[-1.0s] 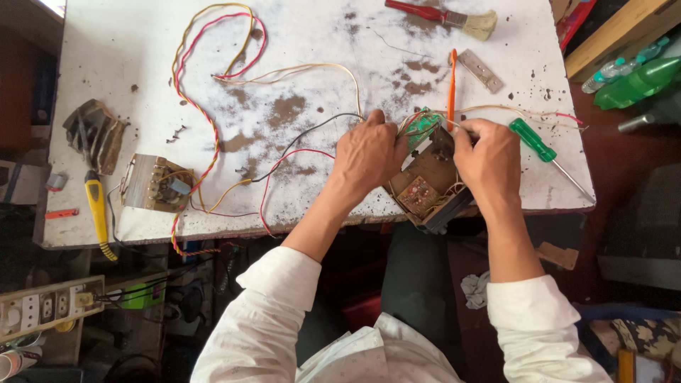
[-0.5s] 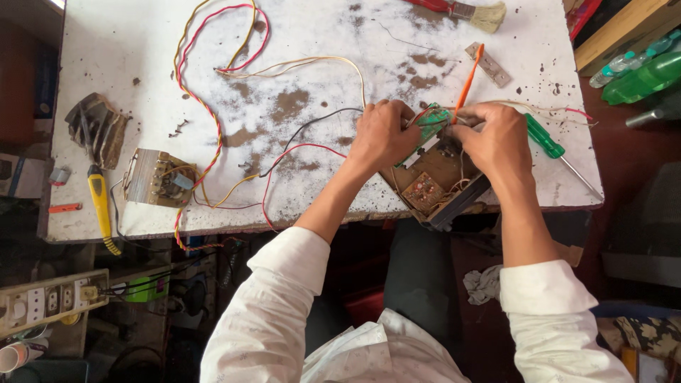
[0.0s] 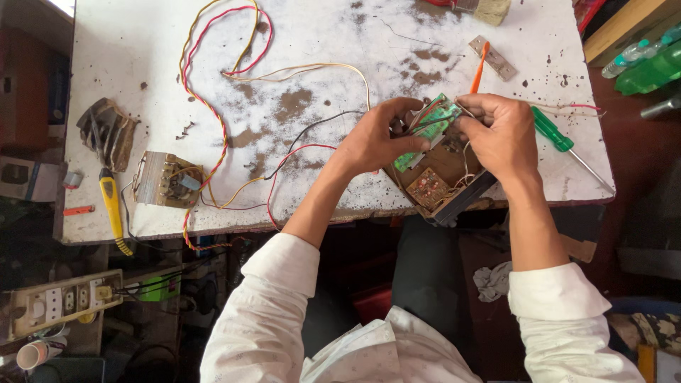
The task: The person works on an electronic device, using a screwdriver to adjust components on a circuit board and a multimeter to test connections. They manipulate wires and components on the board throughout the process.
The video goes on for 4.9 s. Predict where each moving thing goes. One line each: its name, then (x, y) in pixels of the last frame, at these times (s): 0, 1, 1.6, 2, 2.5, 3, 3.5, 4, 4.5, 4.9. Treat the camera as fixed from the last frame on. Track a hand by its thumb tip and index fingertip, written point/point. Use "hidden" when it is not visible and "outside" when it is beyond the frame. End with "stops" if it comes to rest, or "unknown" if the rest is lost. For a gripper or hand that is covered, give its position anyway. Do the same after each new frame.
brown open device chassis with black front panel: (441, 177) (426, 153) (409, 140) (412, 135) (411, 140) (395, 142) stops
green circuit board with wires: (428, 132) (423, 133) (393, 137) (399, 137) (397, 146) (378, 151) stops
left hand: (424, 146)/(418, 109) (412, 139)/(411, 115) (386, 134)/(376, 124) (389, 144)/(378, 124) (388, 151)/(375, 121) (373, 260)/(368, 251) (283, 272)/(263, 252) (265, 278)/(241, 273) (300, 300)/(253, 285) (309, 266)/(307, 251)
right hand: (459, 119)/(459, 98) (458, 143)/(491, 114) (442, 121)/(464, 100) (446, 150)/(443, 135) (446, 130)/(449, 120) (474, 249)/(476, 240) (367, 245)/(364, 235) (405, 219)/(422, 193) (316, 209)/(319, 184) (296, 222)/(298, 200)

